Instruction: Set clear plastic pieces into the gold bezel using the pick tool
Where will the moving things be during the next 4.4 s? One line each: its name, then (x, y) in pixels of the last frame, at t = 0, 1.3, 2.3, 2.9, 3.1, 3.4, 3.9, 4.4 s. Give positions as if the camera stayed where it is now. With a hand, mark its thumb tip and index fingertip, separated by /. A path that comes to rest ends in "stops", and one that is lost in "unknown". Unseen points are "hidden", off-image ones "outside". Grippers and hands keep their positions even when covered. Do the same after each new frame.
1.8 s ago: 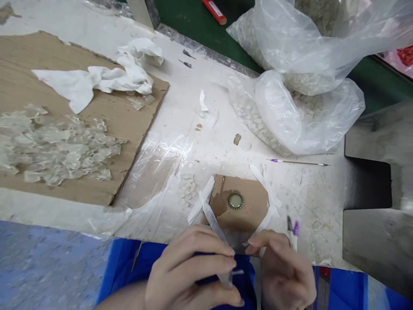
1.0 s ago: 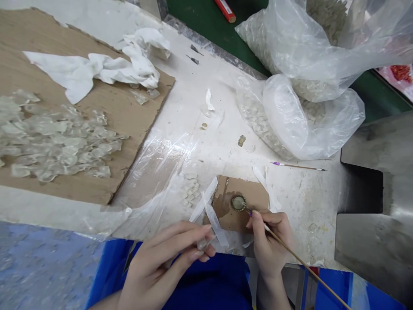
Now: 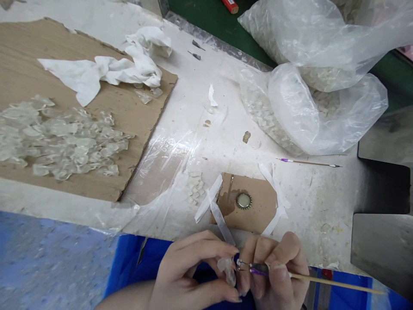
wooden pick tool with purple tip: (303, 277) (295, 284) (276, 263) (272, 268) (271, 265) (271, 267) (271, 267) (272, 272)
clear plastic piece: (227, 270) (232, 271) (228, 281) (233, 275) (232, 273) (233, 278) stops
left hand: (246, 301)/(245, 255) (248, 302)/(250, 261) outside/(234, 262) (241, 301)/(256, 261) (248, 302)/(248, 269) (239, 304)/(247, 268) (238, 303)/(255, 266) (232, 285)/(255, 264)
right hand: (281, 263)/(268, 281) (271, 268)/(262, 288) (247, 261)/(237, 265) (240, 283)/(235, 287) (235, 286)/(235, 296) (228, 273)/(237, 291) (228, 270)/(240, 289) (232, 275)/(237, 290)

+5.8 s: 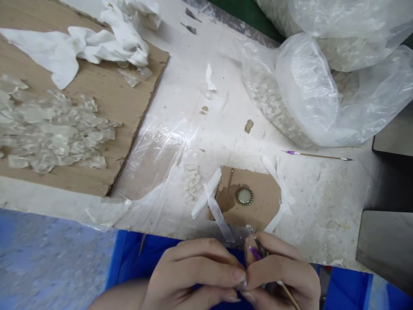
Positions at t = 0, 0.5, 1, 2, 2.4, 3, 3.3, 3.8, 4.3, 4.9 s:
wooden pick tool with purple tip: (281, 283) (279, 288) (280, 289) (278, 283) (272, 276) (283, 243) (285, 247) (311, 242) (332, 243) (322, 269)
clear plastic piece: (241, 285) (242, 293) (243, 295) (234, 290) (235, 279) hidden hidden hidden hidden hidden
clear plastic piece: hidden hidden hidden hidden hidden hidden hidden hidden (221, 234) (232, 255)
left hand: (237, 301)/(262, 283) (232, 297)/(254, 293) (228, 298)/(255, 300) (237, 301)/(258, 279) (241, 297)/(249, 271) unknown
right hand: (244, 286)/(233, 292) (237, 292)/(238, 299) (242, 291)/(237, 292) (243, 293)/(233, 292) (244, 298)/(241, 292) (303, 256)/(262, 228) (262, 211)/(264, 208) (256, 204)/(252, 203) (268, 217)/(275, 219) (263, 252)/(261, 259)

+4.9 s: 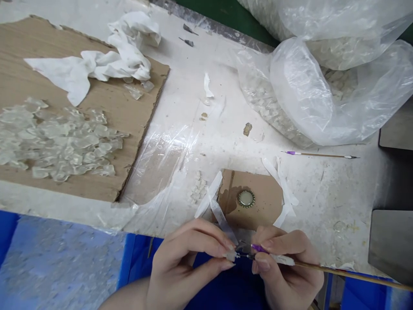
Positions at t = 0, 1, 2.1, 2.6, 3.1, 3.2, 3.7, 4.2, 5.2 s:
wooden pick tool with purple tip: (319, 268) (310, 251) (305, 268) (309, 265) (334, 258) (357, 262) (318, 247) (317, 244) (343, 272)
clear plastic piece: (231, 256) (226, 255) (230, 249) (233, 251) (231, 250) (234, 252) (232, 247) (232, 248) (238, 253)
left hand: (237, 256)/(230, 263) (234, 256)/(239, 255) (237, 250)/(238, 252) (236, 248)/(242, 253) (230, 246)/(236, 246) (235, 250)/(240, 249) (230, 240)/(233, 240) (231, 243)/(232, 242) (235, 256)/(229, 254)
right hand: (261, 253)/(259, 259) (255, 211)/(259, 212) (241, 248)/(245, 251) (248, 247)/(251, 254) (301, 233)/(294, 222) (316, 234)/(305, 227) (256, 210)/(249, 207) (276, 245)/(255, 237) (277, 264)/(259, 252)

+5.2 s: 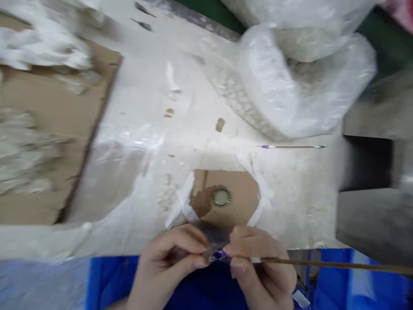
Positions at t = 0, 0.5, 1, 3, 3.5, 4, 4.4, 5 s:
wooden pick tool with purple tip: (300, 263) (345, 265) (367, 283) (273, 283) (263, 250) (258, 254) (255, 252) (264, 248)
clear plastic piece: (208, 257) (218, 263) (228, 269) (226, 300) (179, 260) (181, 247) (188, 243) (191, 252)
flat clear plastic piece: hidden (323, 219) hidden (227, 299) hidden hidden hidden hidden
right hand: (240, 265)/(219, 257) (332, 224)/(326, 215) (318, 230)/(321, 234) (238, 305)/(234, 302) (276, 244)/(246, 193) (230, 210)/(229, 216) (228, 210)/(228, 215) (232, 251)/(227, 249)

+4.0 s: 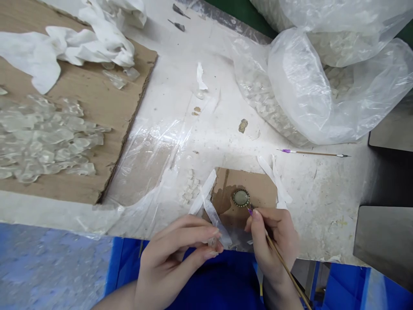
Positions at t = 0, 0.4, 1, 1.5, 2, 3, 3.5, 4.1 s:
wooden pick tool with purple tip: (281, 260) (278, 258) (299, 256) (300, 247) (304, 248) (268, 269) stops
clear plastic piece: (214, 243) (217, 240) (223, 248) (224, 258) (223, 259) (231, 269) (231, 270) (232, 273)
left hand: (216, 248)/(226, 235) (219, 242)/(227, 229) (234, 261)/(238, 230) (242, 280)/(241, 248) (241, 278)/(241, 250) (241, 286)/(249, 250) (243, 286)/(248, 257) (239, 292)/(256, 255)
right hand: (251, 213)/(251, 218) (250, 212)/(248, 217) (265, 254)/(257, 251) (270, 250)/(253, 257) (264, 255)/(249, 257) (237, 272)/(229, 275) (231, 278)/(241, 279) (226, 282)/(244, 282)

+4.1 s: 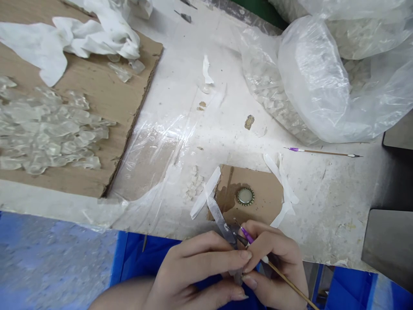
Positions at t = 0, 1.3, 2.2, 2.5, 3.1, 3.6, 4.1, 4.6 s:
wooden pick tool with purple tip: (279, 272) (275, 274) (273, 278) (273, 277) (273, 272) (275, 285) (292, 241) (298, 237)
clear plastic piece: (237, 275) (238, 279) (240, 290) (241, 289) (235, 286) (236, 286) (85, 156) hidden
left hand: (244, 295)/(263, 258) (244, 297)/(263, 266) (237, 305)/(260, 283) (237, 300)/(258, 282) (245, 308)/(245, 286) outside/(250, 281) (104, 167)/(95, 139) (183, 198)/(191, 194)
right hand: (231, 285)/(249, 285) (241, 291)/(246, 299) (242, 294)/(240, 291) (249, 297)/(245, 295) (242, 302)/(247, 290) (242, 284)/(232, 288) (271, 222)/(276, 208) (261, 213)/(260, 208)

